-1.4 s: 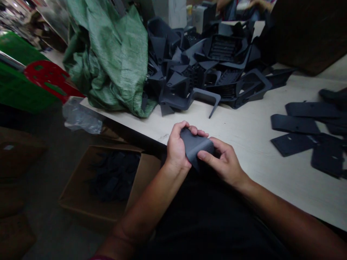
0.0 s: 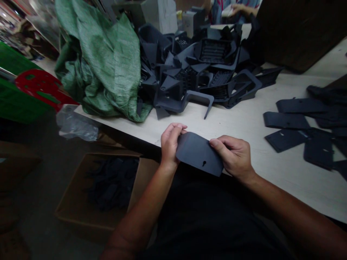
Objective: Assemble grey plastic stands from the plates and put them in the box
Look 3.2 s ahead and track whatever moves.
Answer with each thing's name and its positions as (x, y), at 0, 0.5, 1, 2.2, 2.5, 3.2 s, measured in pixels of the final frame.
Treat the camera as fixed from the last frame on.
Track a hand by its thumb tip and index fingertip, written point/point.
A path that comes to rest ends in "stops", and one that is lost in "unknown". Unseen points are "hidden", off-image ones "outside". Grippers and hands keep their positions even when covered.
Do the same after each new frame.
grey plastic stand with keyhole plate: (199, 153) (199, 150) (194, 132) (185, 150) (182, 154) (203, 168)
left hand: (181, 123)/(184, 128) (188, 133)/(185, 145) (176, 128)/(176, 140) (181, 136)/(187, 137) (172, 133)/(177, 134) (191, 152)/(188, 161)
right hand: (208, 140)/(211, 151) (198, 128)/(212, 144) (201, 131)/(197, 141) (189, 161)/(185, 156) (197, 157)/(188, 155) (207, 148)/(205, 154)

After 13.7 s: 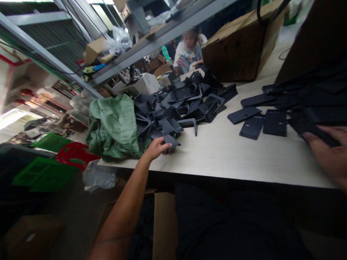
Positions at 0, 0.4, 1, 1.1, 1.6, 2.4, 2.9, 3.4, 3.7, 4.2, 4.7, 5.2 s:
grey ribbed stand base: (170, 142) (162, 145) (168, 148) (164, 150) (173, 156) (199, 156) (188, 161) (191, 163) (191, 161) (191, 162) (197, 157) (197, 166)
grey keyhole plate: (310, 130) (287, 134) (222, 153) (213, 152) (211, 136) (220, 145) (220, 145) (205, 152) (195, 158) (193, 160) (200, 162) (198, 168)
left hand: (172, 146)/(170, 145) (157, 135)/(160, 136) (163, 136)/(164, 137) (157, 140)/(157, 144) (163, 145)/(166, 145) (184, 143)/(194, 144) (176, 149)/(194, 147) (173, 149)/(195, 150) (177, 148)/(197, 147) (180, 149)/(199, 149) (192, 152)/(207, 145) (189, 147)/(194, 151)
right hand: (305, 134)/(315, 124) (284, 138)/(285, 129) (236, 161)/(223, 154) (225, 159)/(212, 153) (219, 140)/(210, 134) (205, 163)/(203, 161) (220, 157)/(220, 144) (214, 168)/(212, 150) (203, 177)/(200, 158) (200, 180)/(198, 162) (200, 158)/(199, 156) (198, 176)/(203, 173)

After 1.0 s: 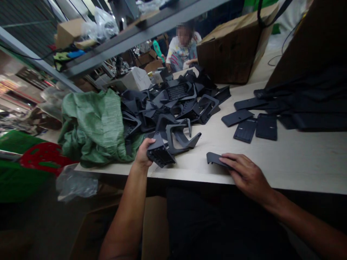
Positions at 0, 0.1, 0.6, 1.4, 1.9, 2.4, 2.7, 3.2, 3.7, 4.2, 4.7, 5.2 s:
grey ribbed stand base: (160, 152) (155, 156) (166, 162) (195, 162) (183, 169) (187, 171) (186, 168) (186, 169) (194, 166) (194, 175) (205, 178) (208, 185)
grey keyhole plate: (219, 160) (210, 158) (207, 140) (217, 151) (217, 150) (203, 160) (192, 167) (190, 169) (199, 174) (197, 180) (204, 177) (207, 182)
left hand: (154, 139)/(156, 140) (147, 144)/(147, 149) (155, 150)/(158, 150) (178, 147)/(189, 149) (170, 155)/(189, 152) (167, 155)/(190, 155) (171, 154)/(193, 152) (175, 155)/(195, 155) (189, 161)/(204, 151) (185, 153)/(190, 158) (214, 180)/(197, 185) (197, 163)/(190, 177)
right hand: (232, 167)/(220, 160) (222, 165)/(209, 158) (215, 145)/(205, 138) (202, 170)/(199, 168) (216, 162)/(215, 148) (211, 177)/(209, 157) (200, 187)/(196, 165) (196, 190)/(194, 169) (198, 167)/(196, 163) (195, 187)/(200, 182) (200, 194)/(207, 186) (211, 165)/(217, 177)

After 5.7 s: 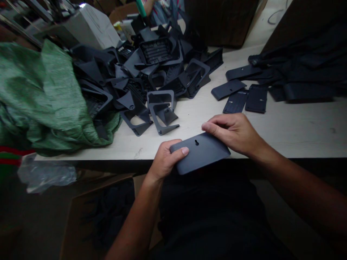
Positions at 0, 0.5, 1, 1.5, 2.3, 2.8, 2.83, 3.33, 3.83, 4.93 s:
grey ribbed stand base: (199, 155) (192, 138) (186, 151) (187, 154) (187, 165) (196, 169) (196, 170) (204, 175) (218, 179) (181, 141)
grey keyhole plate: (200, 152) (193, 135) (190, 160) (192, 165) (192, 173) (202, 179) (202, 179) (206, 174) (219, 177) (186, 149)
left hand: (188, 148)/(181, 156) (181, 141)/(182, 143) (185, 133)/(192, 135) (181, 134)/(188, 137) (179, 140)/(183, 142) (185, 146)/(188, 146) (184, 147)/(188, 146) (183, 149)/(191, 152) (199, 155)/(195, 161) (174, 128)/(180, 126)
right hand: (202, 126)/(207, 135) (200, 132)/(193, 140) (189, 164)/(186, 164) (188, 167)/(185, 153) (201, 170)/(190, 167) (209, 174)/(194, 173) (210, 174)/(196, 174) (223, 169)/(222, 180) (220, 157)/(218, 161) (189, 145)/(180, 140)

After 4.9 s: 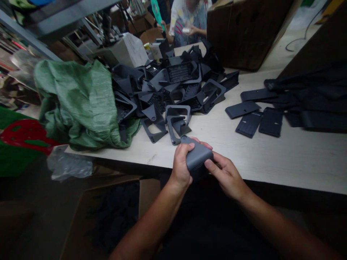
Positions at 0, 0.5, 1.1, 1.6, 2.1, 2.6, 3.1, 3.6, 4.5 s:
grey ribbed stand base: (197, 156) (190, 150) (152, 176) (109, 205) hidden hidden hidden hidden hidden
grey keyhole plate: (201, 164) (195, 157) (154, 187) hidden hidden hidden hidden hidden hidden
grey ribbed stand base: (153, 126) (153, 126) (153, 126) (153, 126) (153, 126) (153, 126) (155, 126) (157, 104) (121, 160)
right hand: (204, 161)/(195, 155) (188, 162)/(190, 141) (191, 161)/(191, 152) (200, 150)/(203, 148) (198, 149)/(202, 148) (200, 149)/(203, 148) (200, 149)/(202, 150) (200, 148)/(201, 150) (168, 149)/(166, 143)

